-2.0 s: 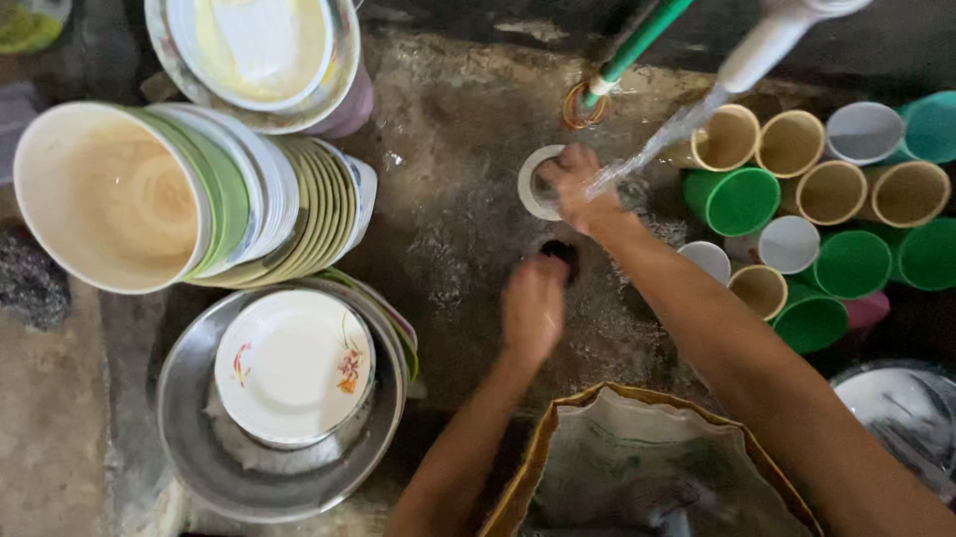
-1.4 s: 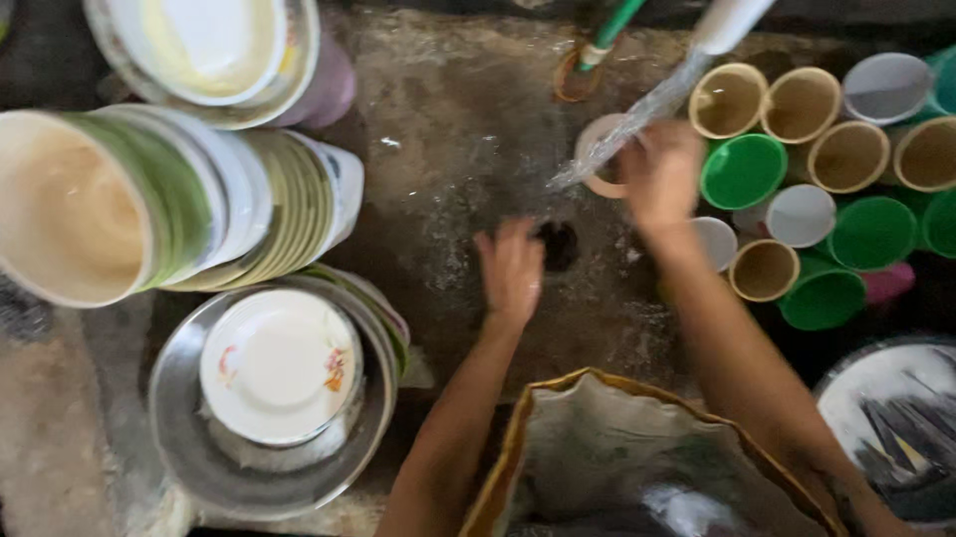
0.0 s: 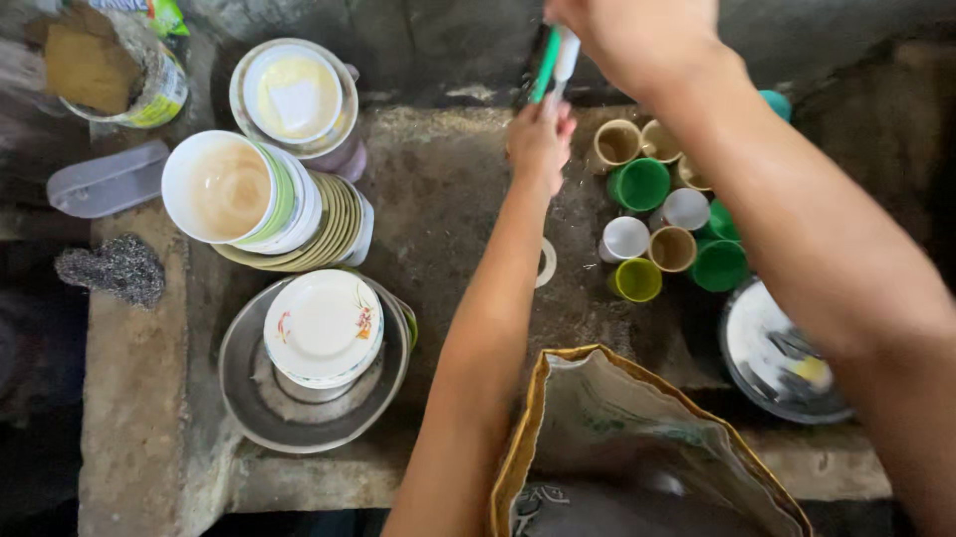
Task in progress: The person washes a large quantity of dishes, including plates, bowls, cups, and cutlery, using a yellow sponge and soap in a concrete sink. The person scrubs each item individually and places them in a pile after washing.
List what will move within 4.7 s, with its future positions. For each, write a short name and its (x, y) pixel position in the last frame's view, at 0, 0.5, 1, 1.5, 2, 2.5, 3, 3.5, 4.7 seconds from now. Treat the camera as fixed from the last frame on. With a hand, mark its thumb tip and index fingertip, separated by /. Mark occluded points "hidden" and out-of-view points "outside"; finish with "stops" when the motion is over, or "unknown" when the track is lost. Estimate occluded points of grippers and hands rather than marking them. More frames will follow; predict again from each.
dark round basin of soapy water: (789, 351) (789, 351) (705, 270) (667, 268) (534, 262) (575, 258) stops
yellow sponge: (808, 368) (808, 368) (808, 368) (808, 368) (808, 368) (761, 332) (723, 302) (692, 278) hidden
bunch of metal spoons and forks: hidden hidden hidden hidden hidden hidden (565, 283) (541, 280) (546, 287)
left hand: (558, 106)/(568, 115) (603, 287)/(598, 283) (653, 296)/(627, 284) (627, 313)/(611, 305) (481, 282)/(460, 276) (529, 220)/(527, 217) (572, 237)/(554, 252) (548, 252)/(554, 271) (568, 252)/(557, 245)

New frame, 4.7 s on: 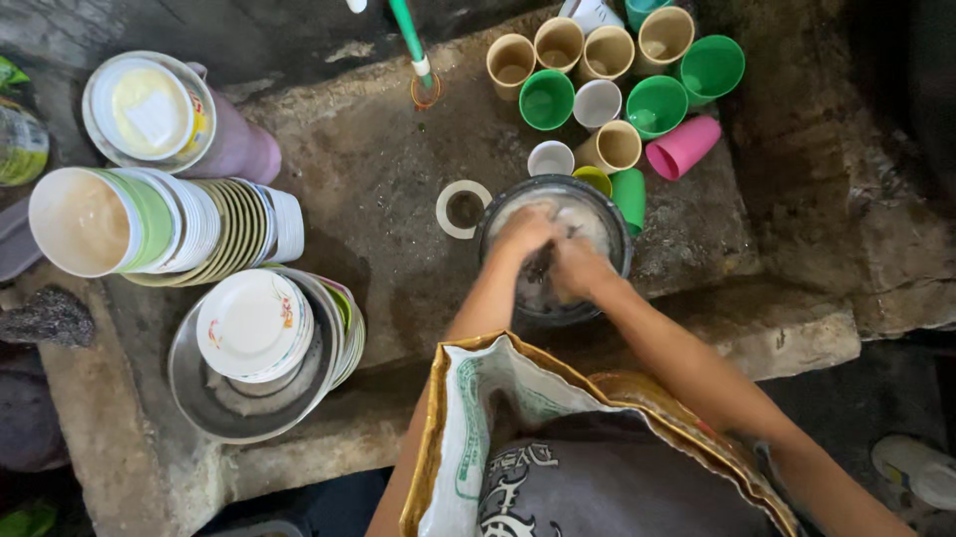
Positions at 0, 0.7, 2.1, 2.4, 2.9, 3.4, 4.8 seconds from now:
yellow sponge: hidden hidden (595, 224) (556, 214) (538, 189) (511, 197) (514, 216)
bunch of metal spoons and forks: (538, 265) (541, 262) (554, 220) (543, 221) (520, 213) (500, 206) (493, 227)
left hand: (556, 228)/(545, 222) (556, 236)/(548, 231) (540, 245)/(539, 245) (559, 250)/(563, 246) (546, 242)/(542, 237) (537, 235)/(530, 232) (535, 254)/(540, 252)
right hand: (558, 271)/(556, 249) (576, 244)/(581, 202) (580, 227)/(580, 208) (551, 180)/(565, 178) (535, 178)/(543, 173) (509, 184)/(520, 181) (495, 188)/(515, 182)

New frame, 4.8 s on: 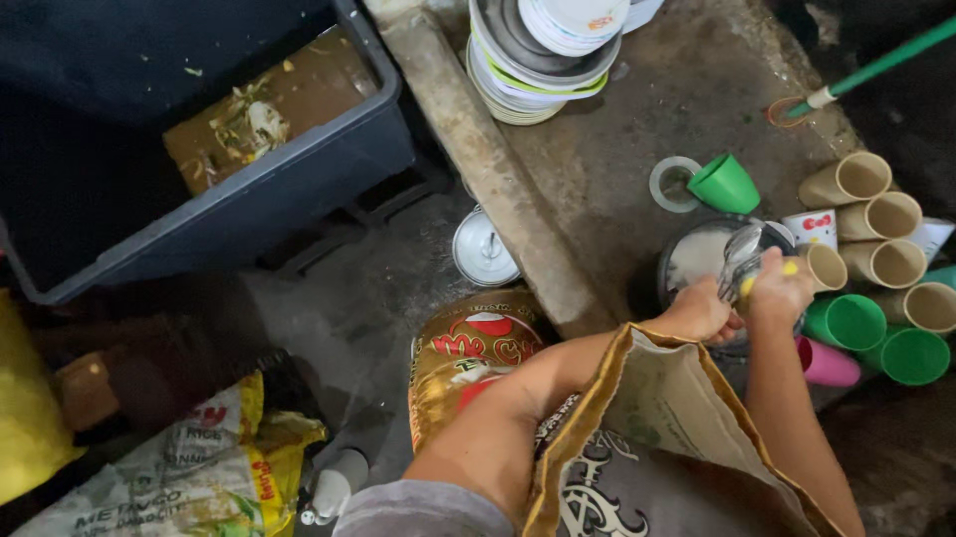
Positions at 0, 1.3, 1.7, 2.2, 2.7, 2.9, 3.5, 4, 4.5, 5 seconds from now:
yellow sponge: (765, 277) (854, 331) (846, 341) (798, 319) (791, 257) (773, 230) (807, 269) (819, 266) (830, 294) (885, 352)
bunch of metal spoons and forks: (736, 261) (784, 278) (806, 291) (866, 276) (783, 207) (765, 235) (807, 267) (791, 275) (765, 295) (810, 284)
left hand: (732, 313)/(731, 316) (750, 303)/(754, 307) (768, 316)/(760, 318) (807, 300)/(801, 304) (720, 232)/(723, 240) (738, 261)/(727, 275) (771, 288)/(776, 299) (787, 295)/(777, 294) (789, 295)/(788, 302) (791, 312)/(789, 309)
right hand: (772, 244)/(780, 259) (907, 307)/(877, 294) (895, 327)/(864, 296) (843, 295)/(840, 295) (823, 230)/(812, 242) (823, 210)/(820, 225) (833, 257)/(856, 252) (862, 238)/(859, 254) (843, 279)/(899, 293) (845, 344)/(919, 345)

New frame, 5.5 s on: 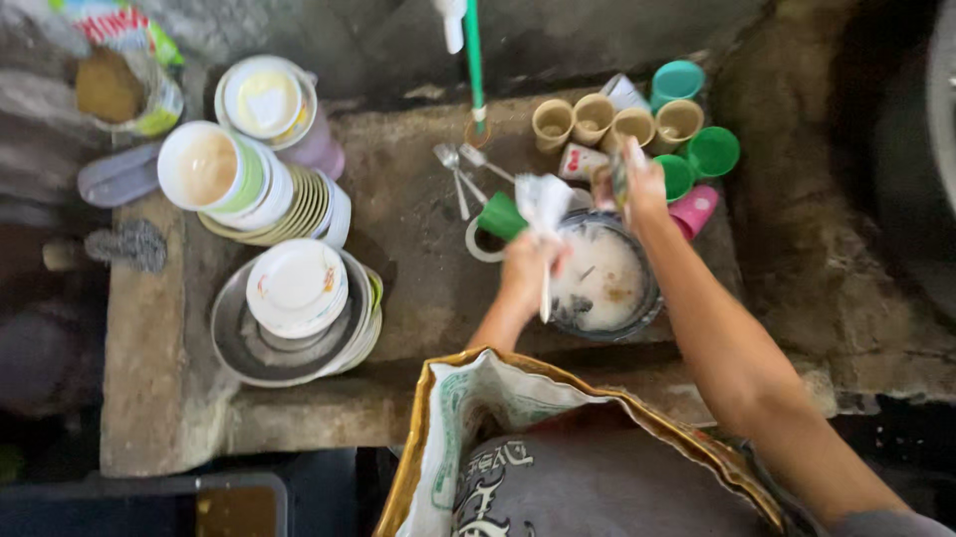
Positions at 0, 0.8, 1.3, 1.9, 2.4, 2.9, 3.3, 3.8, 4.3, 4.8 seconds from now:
yellow sponge: (621, 182) (576, 317) (616, 291) (589, 244) (606, 231) (597, 187) (562, 225) (575, 202) (607, 191) (573, 285)
bunch of metal spoons and forks: (544, 221) (440, 187) (434, 198) (434, 198) (434, 198) (434, 198) (434, 198) (434, 198) (434, 198) hidden
bunch of metal spoons and forks: hidden hidden (586, 296) (550, 297) (562, 288) (558, 228) (556, 275) (545, 218) (549, 213) (452, 177)
left hand: (559, 242)/(560, 243) (477, 199)/(470, 199) (586, 264)/(596, 273) (585, 282)/(592, 296) (579, 289)/(586, 284) (573, 258)/(574, 260) (560, 252)/(564, 249) (554, 248)/(552, 241) (551, 228)/(555, 232) (465, 169)/(475, 173)
right hand: (601, 157)/(599, 159) (556, 318)/(563, 296) (597, 291)/(621, 267) (596, 215)/(603, 210) (592, 201)/(588, 204) (591, 181)/(606, 167) (569, 207)/(574, 184) (580, 187)/(577, 167) (580, 180)/(582, 165) (567, 272)/(554, 252)

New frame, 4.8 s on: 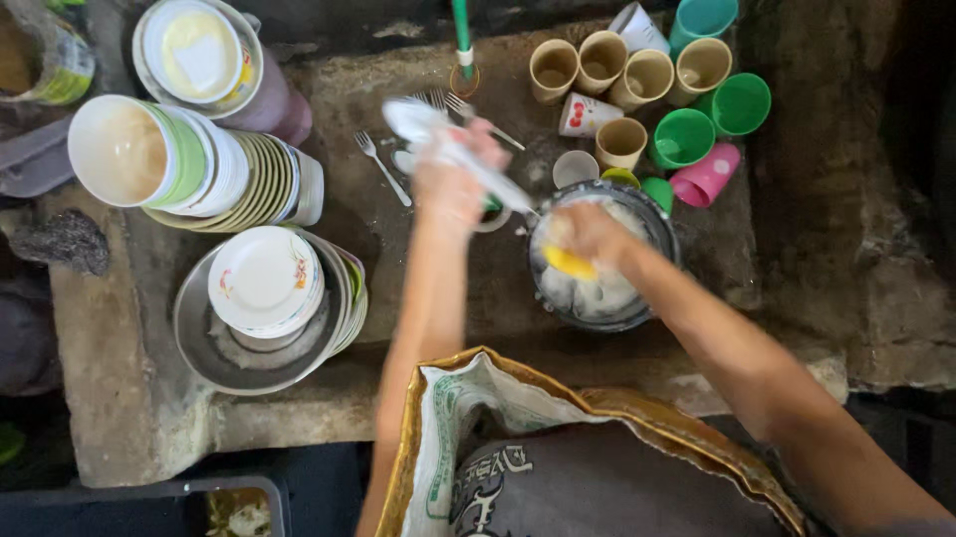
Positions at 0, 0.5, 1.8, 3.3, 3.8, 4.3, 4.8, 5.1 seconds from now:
yellow sponge: (569, 260) (607, 287) (594, 214) hidden (567, 160) (513, 187) (540, 173) (543, 155)
bunch of metal spoons and forks: (441, 142) (429, 165) stops
bunch of metal forks: hidden hidden (568, 201) (545, 172) (537, 181) (514, 200) (537, 199) (535, 195)
left hand: (453, 136)/(464, 141) (527, 219)/(536, 238) (576, 222)/(576, 222) (555, 203)/(552, 203) (528, 211)/(529, 208) (519, 203)/(533, 213) (536, 204)/(538, 212) (535, 210)/(530, 208)
right hand: (563, 246)/(549, 224) (591, 275)/(571, 251) (596, 174)/(601, 173) (576, 113)/(586, 127) (568, 149)/(563, 136) (521, 133)/(538, 128) (554, 122)/(555, 123) (554, 90)/(564, 104)

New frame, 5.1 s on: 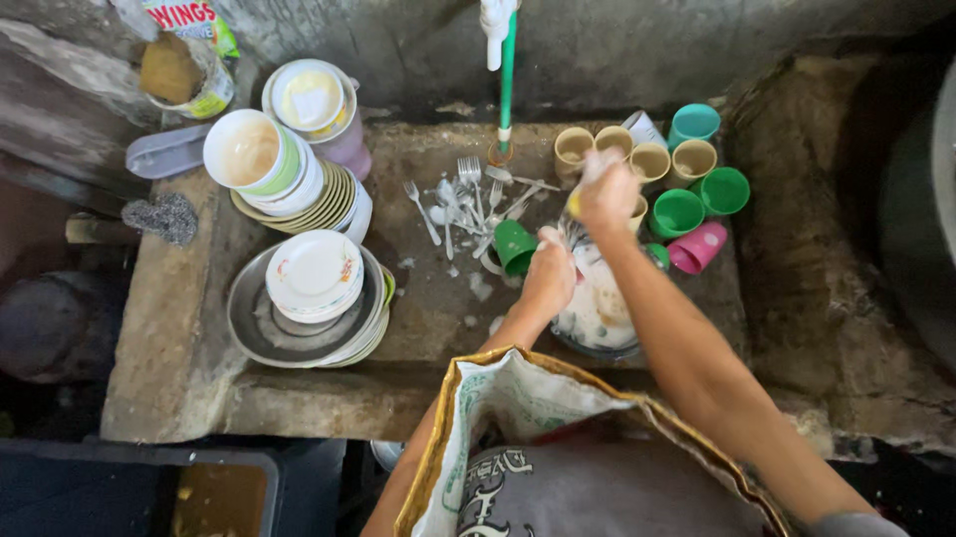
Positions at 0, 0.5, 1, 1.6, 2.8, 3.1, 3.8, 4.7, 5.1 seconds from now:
yellow sponge: (578, 201) (623, 243) (585, 300) hidden (648, 236) (669, 218) (630, 253) (561, 234) hidden
bunch of metal forks: (565, 239) (553, 225) (526, 225) (554, 238) (590, 247) (573, 236) (571, 218) (531, 191) (516, 196)
left hand: (563, 251)/(558, 250) (553, 259)/(551, 260) (540, 261)/(538, 260) (558, 260)/(566, 259) (585, 269)/(589, 277) (574, 256)/(576, 259) (587, 261)/(589, 258) (587, 316)/(583, 315) (587, 304)/(584, 308)
right hand: (592, 149)/(599, 161) (614, 224)/(627, 214) (612, 329)/(617, 314) (592, 305)/(586, 284) (649, 224)/(631, 224) (645, 226)/(638, 217) (620, 245)/(612, 237) (562, 206)/(569, 190) (598, 324)/(599, 302)

